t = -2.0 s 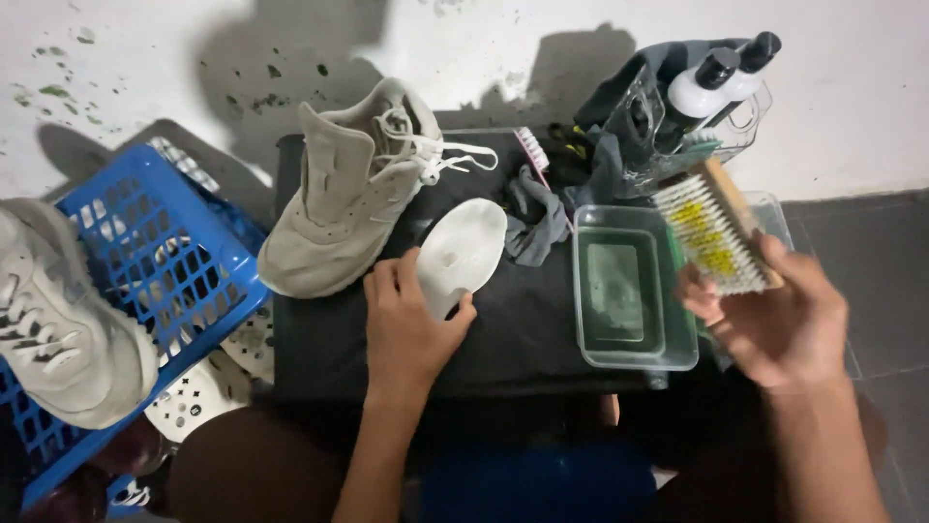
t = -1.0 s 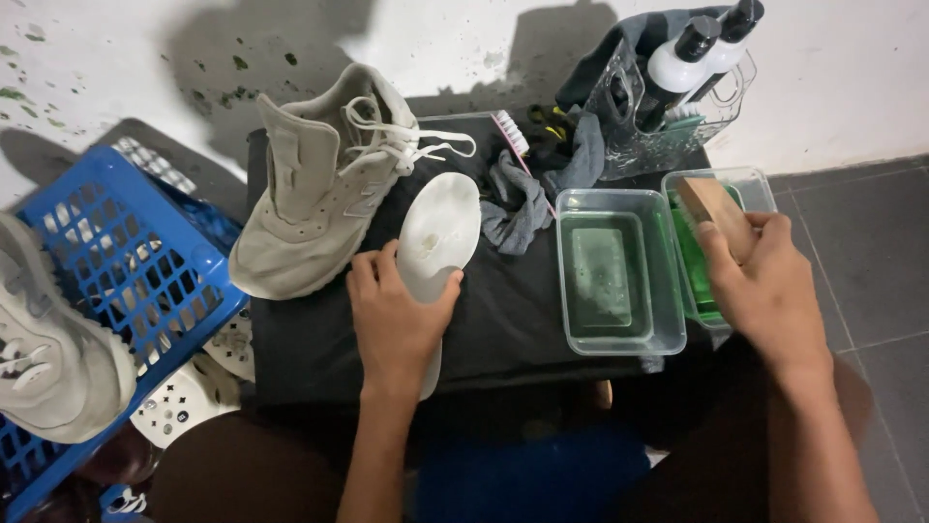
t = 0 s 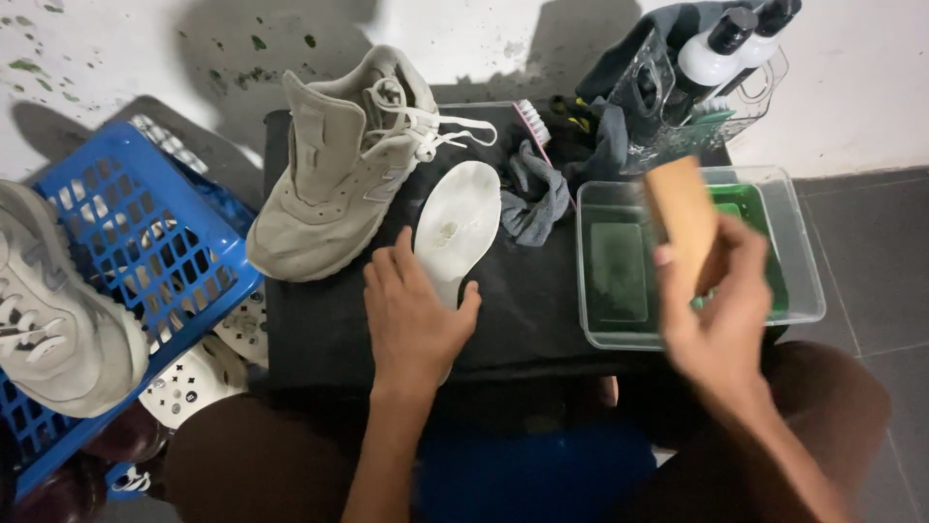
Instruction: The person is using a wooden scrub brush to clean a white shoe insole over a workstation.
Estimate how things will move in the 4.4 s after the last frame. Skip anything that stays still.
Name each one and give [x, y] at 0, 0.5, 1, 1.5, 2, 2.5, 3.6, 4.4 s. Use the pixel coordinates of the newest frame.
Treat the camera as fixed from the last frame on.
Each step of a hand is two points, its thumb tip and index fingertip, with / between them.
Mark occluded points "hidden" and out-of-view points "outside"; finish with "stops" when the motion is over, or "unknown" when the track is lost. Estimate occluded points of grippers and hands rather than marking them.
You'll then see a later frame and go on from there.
wooden scrub brush: [684, 225] [494, 303] [460, 302] [466, 296] [483, 267] [473, 287] [489, 272] [481, 278]
white shoe insole: [446, 261] [444, 261] [437, 253] [438, 248] [433, 261] stops
left hand: [474, 287]/[403, 230] [452, 330]/[401, 262] [435, 329]/[399, 286] [440, 327]/[400, 291] stops
right hand: [668, 255]/[713, 221] [486, 335]/[514, 279] [454, 333]/[472, 274] [460, 325]/[478, 268] [479, 294]/[507, 247] [461, 319]/[488, 262] [480, 297]/[512, 254] [476, 303]/[501, 256]

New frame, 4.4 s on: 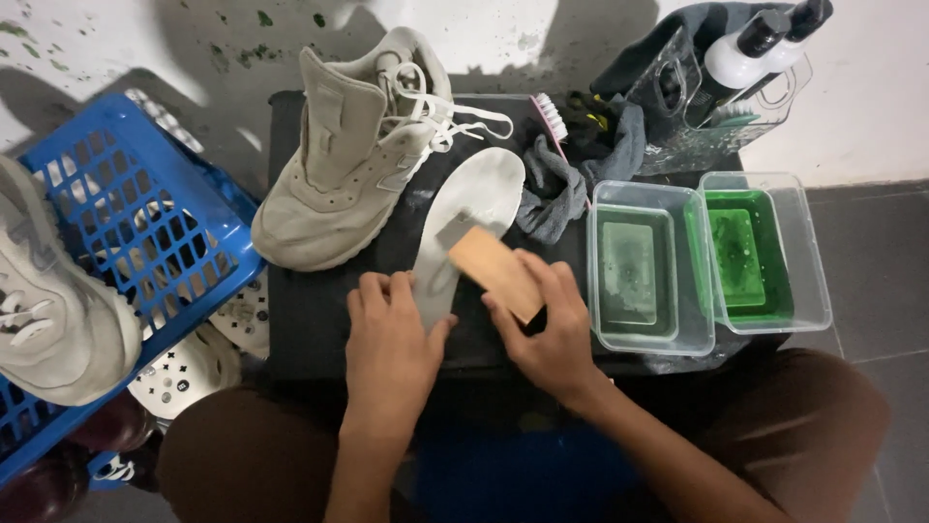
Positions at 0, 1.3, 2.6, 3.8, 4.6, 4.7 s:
wooden scrub brush: [496, 273] [485, 271] [471, 279] stops
right hand: [490, 299]/[519, 251] [476, 296]/[510, 245] [455, 311]/[487, 259] [462, 302]/[503, 252] [456, 308]/[493, 252] [450, 319]/[483, 259]

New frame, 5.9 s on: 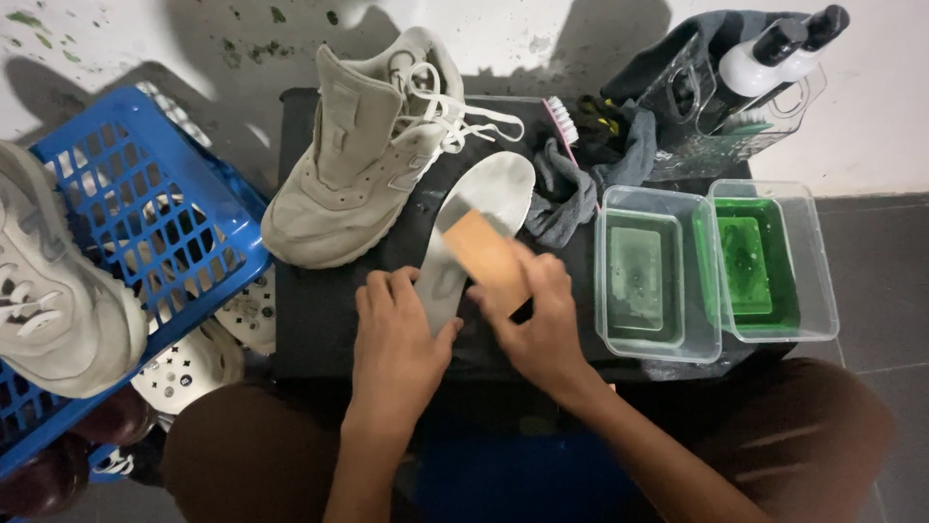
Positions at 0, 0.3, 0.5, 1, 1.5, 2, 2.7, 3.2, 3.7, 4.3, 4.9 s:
wooden scrub brush: [488, 260] [499, 254] [474, 278] [476, 280] [481, 272] [493, 264] [484, 269] [485, 265] [460, 290] [474, 270] [465, 284]
white shoe insole: [446, 256] [451, 256] [458, 232] [453, 235] [440, 243] [439, 274] [436, 276] [437, 272] [457, 249] [431, 277] [460, 244]
left hand: [451, 327]/[413, 281] [454, 325]/[414, 279] [451, 328]/[412, 281] [452, 326]/[413, 280] [450, 327]/[412, 281] [418, 330]/[399, 277] [424, 327]/[406, 272] stops
right hand: [462, 306]/[501, 251] [479, 285]/[520, 236] [457, 318]/[490, 255] [467, 304]/[499, 251] [473, 299]/[505, 247] [479, 285]/[516, 235] [474, 291]/[511, 244] [456, 311]/[492, 263] [450, 324]/[475, 270] [468, 294]/[502, 245] [450, 321]/[479, 267]

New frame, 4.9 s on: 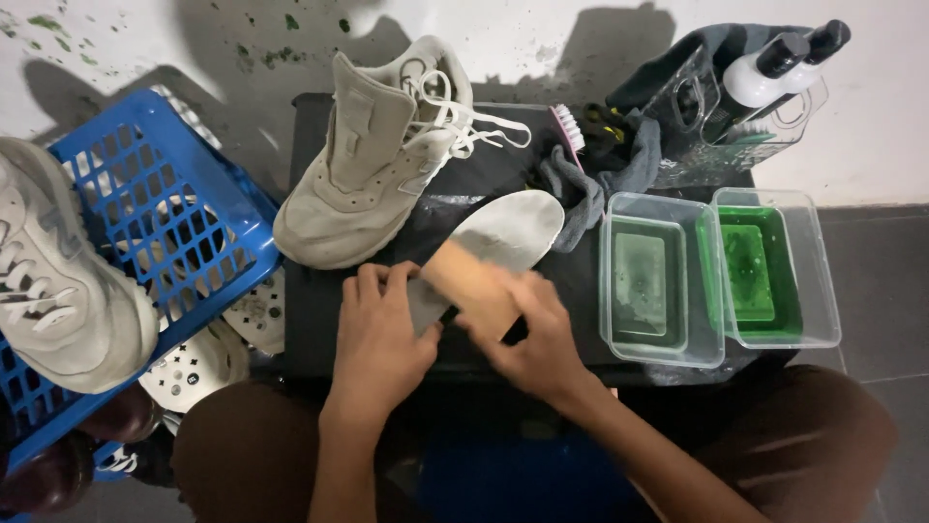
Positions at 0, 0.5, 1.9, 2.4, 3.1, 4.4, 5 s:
wooden scrub brush: [472, 289] [466, 298] [760, 253] [743, 245] [768, 259] [762, 253] [678, 265]
white shoe insole: [467, 250] [466, 257] [472, 247] [473, 273] [480, 268] [485, 276] [481, 276]
left hand: [433, 333]/[413, 277] [432, 333]/[413, 277] [461, 256]/[432, 228] [567, 327]/[573, 338] [486, 308]/[462, 258] [490, 333]/[459, 262] [479, 331]/[458, 259]
right hand: [456, 326]/[486, 273] [456, 328]/[483, 271] [812, 259]/[722, 246] [793, 253]/[710, 245] [758, 264]/[785, 261] [747, 255]/[780, 254] [653, 308]/[676, 263]

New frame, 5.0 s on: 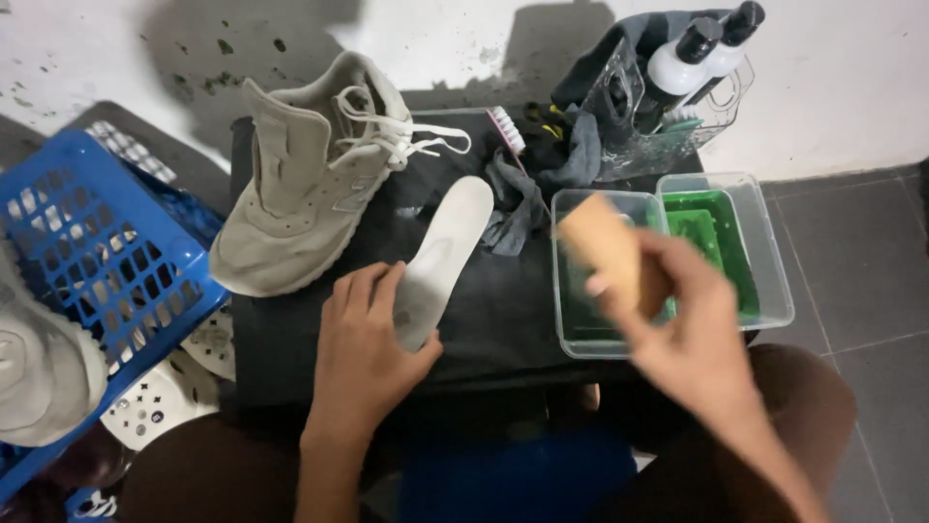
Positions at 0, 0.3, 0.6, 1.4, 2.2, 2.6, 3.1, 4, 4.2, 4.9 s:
wooden scrub brush: [607, 254] [483, 316] [470, 299] [452, 301] [422, 322] [437, 311] [431, 331] [462, 303] [435, 335] [450, 312]
white shoe insole: [425, 282] [419, 298] [410, 295] [397, 299] [388, 286] [388, 299] [396, 287] [401, 295] [399, 287] [398, 298]
left hand: [430, 336]/[401, 267] [417, 349]/[404, 273] [407, 344]/[387, 269] [407, 349]/[378, 278] stops
right hand: [584, 299]/[607, 252] [475, 343]/[503, 285] [460, 324]/[488, 268] [433, 328]/[457, 275] [425, 340]/[436, 285] [434, 333]/[448, 276] [429, 355]/[440, 298] [444, 338]/[459, 280] [441, 348]/[456, 288] [450, 329]/[463, 271]

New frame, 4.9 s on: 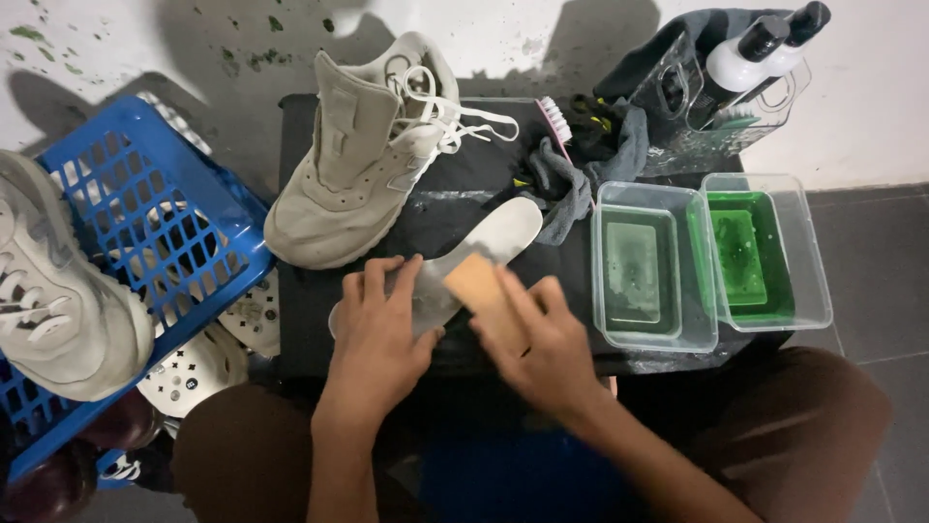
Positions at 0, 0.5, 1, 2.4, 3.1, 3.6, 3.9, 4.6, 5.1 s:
wooden scrub brush: [486, 302] [479, 304] [500, 286] [483, 309] [504, 282] [484, 308] [484, 315] [502, 297] [497, 299]
left hand: [436, 336]/[416, 261] [434, 334]/[420, 260] [435, 337]/[419, 260] [444, 319]/[432, 271] stops
right hand: [485, 319]/[503, 262] [466, 332]/[487, 274] [484, 315]/[507, 258] [474, 323]/[501, 268] [486, 310]/[513, 255] [479, 320]/[504, 264] [476, 332]/[497, 273] [483, 326]/[507, 267] [485, 319]/[512, 264]

